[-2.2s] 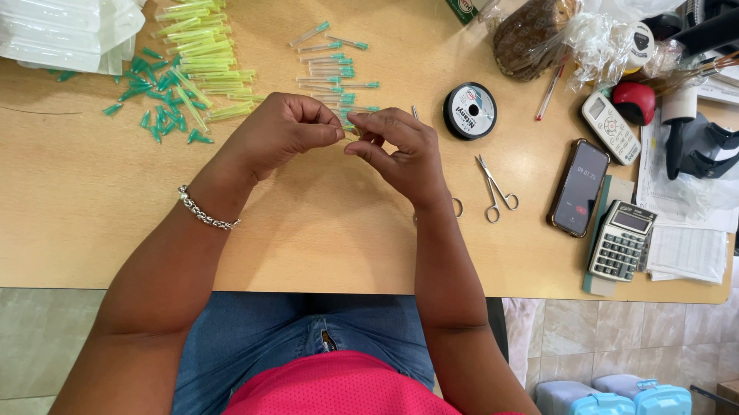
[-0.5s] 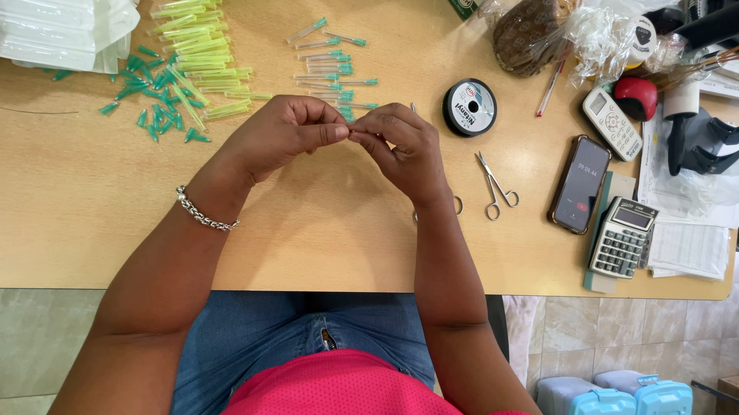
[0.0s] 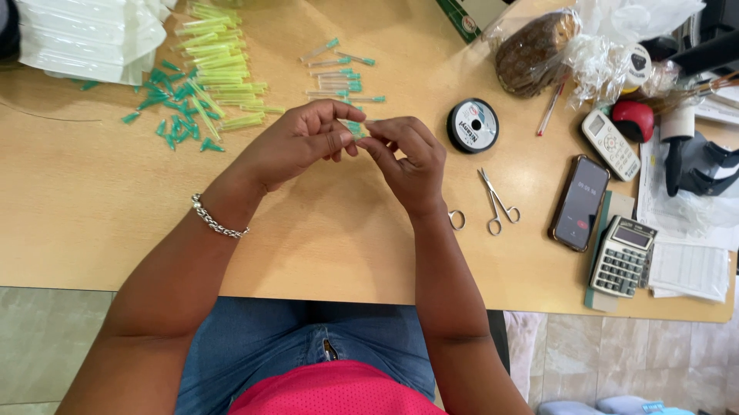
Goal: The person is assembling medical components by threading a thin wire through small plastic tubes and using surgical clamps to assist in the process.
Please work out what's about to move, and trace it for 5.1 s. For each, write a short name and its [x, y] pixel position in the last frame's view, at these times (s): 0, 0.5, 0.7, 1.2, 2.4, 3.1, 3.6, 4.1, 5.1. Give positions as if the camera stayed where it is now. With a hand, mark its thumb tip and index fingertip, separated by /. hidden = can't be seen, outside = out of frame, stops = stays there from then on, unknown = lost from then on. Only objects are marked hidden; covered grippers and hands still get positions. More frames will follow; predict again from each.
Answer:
small black spool of green line: [472, 126] [472, 126] [472, 126] [472, 126] [472, 126] [472, 126] [485, 116] [439, 151] [384, 177]
needle with teal hub: hidden hidden hidden hidden [352, 143] [356, 157] [353, 165] stops
left hand: [352, 138]/[365, 118] [349, 136]/[357, 111] [350, 136]/[358, 118] [221, 52]/[233, 53] [345, 145]/[336, 142] [333, 147]/[326, 139] [348, 133]/[338, 121] [383, 127]/[376, 73] [307, 78]/[308, 87]
right hand: [360, 138]/[369, 126] [357, 132]/[363, 129] [356, 132]/[360, 128] [365, 127]/[362, 124] [356, 145]/[361, 140] [365, 159]/[366, 154] [460, 128]/[506, 95] [459, 201]/[461, 93] [386, 214]/[382, 135]

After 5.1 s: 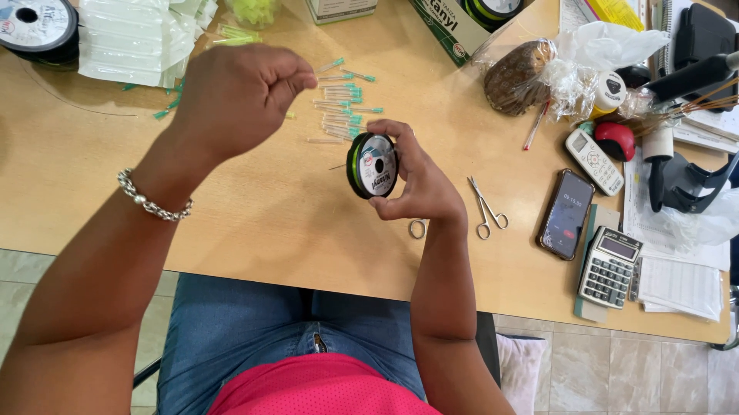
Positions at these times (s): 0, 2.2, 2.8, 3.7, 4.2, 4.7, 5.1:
small black spool of green line: [373, 166] [455, 214] [468, 180] [460, 139] stops
small steel scissors: [484, 207] [484, 207] [484, 207] [484, 207] [491, 208] [470, 194] [438, 131]
thin yellow-green line: [335, 104] hidden [449, 156] [441, 119] [439, 118] [434, 117] [431, 110]
left hand: [309, 76]/[310, 85] [183, 146]/[177, 93] [440, 154]/[438, 158] [432, 109]/[428, 117] [429, 109]/[426, 116] stops
right hand: [375, 202]/[373, 130] [450, 193]/[448, 186] [468, 159]/[464, 160] [499, 235]/[512, 208] [493, 234]/[499, 220] [465, 191]/[467, 197] [438, 133]/[448, 154]

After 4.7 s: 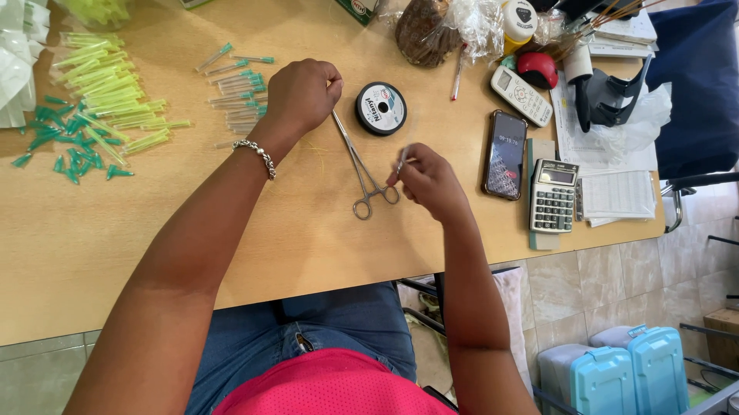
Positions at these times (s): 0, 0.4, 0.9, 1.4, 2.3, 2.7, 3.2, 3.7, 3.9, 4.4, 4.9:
small steel scissors: [403, 161] [355, 103] [432, 154] [435, 162] stops
needle with teal hub: [266, 162] [266, 162] [266, 162] [255, 142] [234, 104] [201, 87] [199, 94] [194, 93] [194, 93] [194, 93] [203, 97]
thin yellow-green line: [348, 89] [341, 82] [332, 88] [327, 138] [311, 74] [244, 122] [231, 126] [241, 134] [243, 134] [243, 133] [236, 127]
left hand: [336, 82]/[336, 92] [335, 84]/[333, 92] [330, 94]/[331, 88] [324, 147]/[325, 145] [231, 98]/[235, 95] [199, 93]/[195, 76] [196, 95]/[191, 83] [195, 97]/[189, 88] [195, 96]/[190, 88] [198, 97]/[190, 89] [204, 101]/[196, 91]
right hand: [394, 162]/[398, 167] [350, 108]/[367, 127] [435, 180]/[437, 175] [319, 144]/[328, 125] [318, 71]/[317, 71] [253, 123]/[254, 120] [242, 127]/[241, 124] [261, 134]/[255, 141] [257, 133]/[252, 140] [259, 135]/[254, 139] [245, 129]/[245, 131]

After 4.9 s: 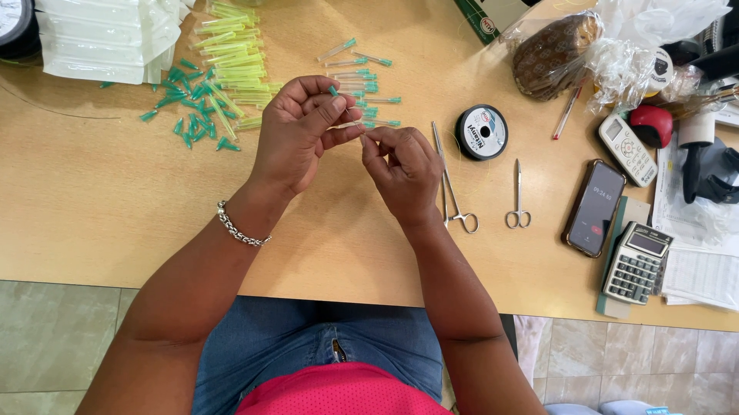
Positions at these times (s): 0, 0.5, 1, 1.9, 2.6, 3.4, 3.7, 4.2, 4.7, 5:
needle with teal hub: [336, 95] [319, 82] [332, 88] [379, 159] [378, 159] [310, 82] [370, 144] [377, 154] stops
thin yellow-green line: [361, 131] [360, 136] [362, 122] [384, 211] [368, 207] [323, 125] [366, 192] [370, 200] stops
left hand: [343, 101]/[334, 88] [324, 84]/[312, 65] [336, 95]/[320, 69] [381, 164]/[382, 146] [379, 165]/[380, 150] [307, 79]/[304, 63] [369, 140]/[369, 126] [379, 157]/[379, 142] stops
right hand: [369, 135]/[370, 138] [367, 140]/[375, 141] [354, 145]/[369, 126] [410, 119]/[415, 123] [379, 136]/[382, 132] [402, 162]/[387, 159] [391, 132]/[379, 123] [456, 99]/[446, 94] [423, 113]/[424, 101] [403, 123]/[408, 121]

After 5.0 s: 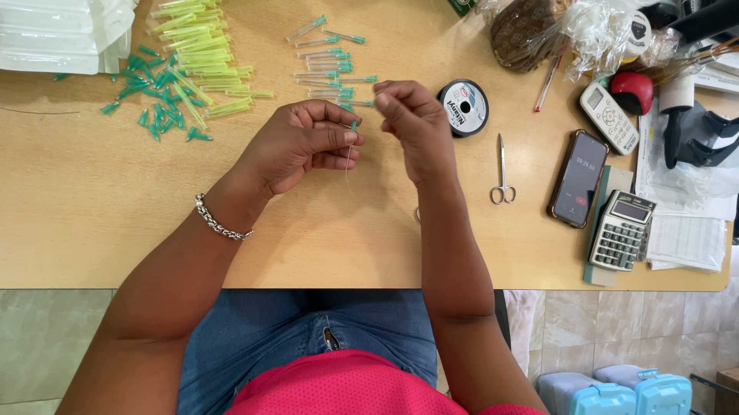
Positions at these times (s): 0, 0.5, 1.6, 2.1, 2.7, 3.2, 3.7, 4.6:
long steel surgical clamp: [418, 212] [418, 212] [418, 212] [418, 212] [424, 179] [426, 159] [306, 117] [320, 114]
needle with teal hub: [352, 134] [353, 134] [321, 92] [300, 77] [299, 77] [291, 67] [280, 56] [304, 61]
thin yellow-green line: [349, 184] [351, 185] hidden [291, 36] [283, 37] hidden hidden [363, 83]
left hand: [357, 137]/[356, 122] [358, 138]/[356, 123] [320, 97]/[320, 83] [306, 84]/[298, 73] [307, 83]/[295, 75] [299, 74]/[283, 64] [285, 56]/[272, 54] [295, 62]/[296, 66]
right hand: [379, 99]/[384, 97] [377, 98]/[380, 101] [430, 189]/[433, 146] [501, 197]/[507, 185] [434, 221]/[454, 189] [392, 219]/[427, 196] [300, 194]/[300, 181] [314, 187]/[320, 180]

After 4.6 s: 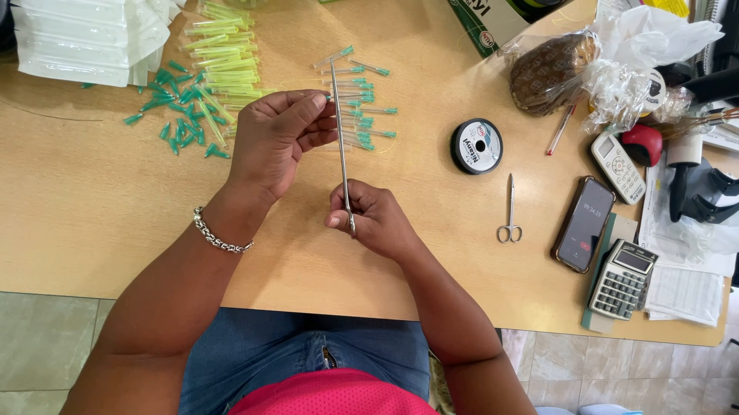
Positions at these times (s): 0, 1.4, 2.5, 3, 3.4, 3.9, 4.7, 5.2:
long steel surgical clamp: [342, 150] [342, 153] [363, 181] [351, 230] stops
needle with teal hub: [331, 98] [328, 103] [313, 83] [350, 121] [359, 133] [369, 141] [39, 26] [138, 113]
thin yellow-green line: [387, 124] [390, 130] [387, 129] [379, 134] [373, 137] [373, 144] [515, 140] [457, 137]
left hand: [323, 99]/[323, 101] [322, 102]/[324, 110] [303, 86]/[313, 88] [339, 117]/[349, 123] [350, 130]/[360, 140] [365, 141]/[364, 151] [32, 30]/[36, 40] [132, 120]/[129, 102]
right hand: [326, 218]/[333, 210] [344, 235]/[338, 234] [337, 265]/[362, 219] [396, 268]/[395, 222] [373, 149]/[382, 135] [374, 144]/[378, 146] [593, 150]/[588, 143] [514, 133]/[513, 133]

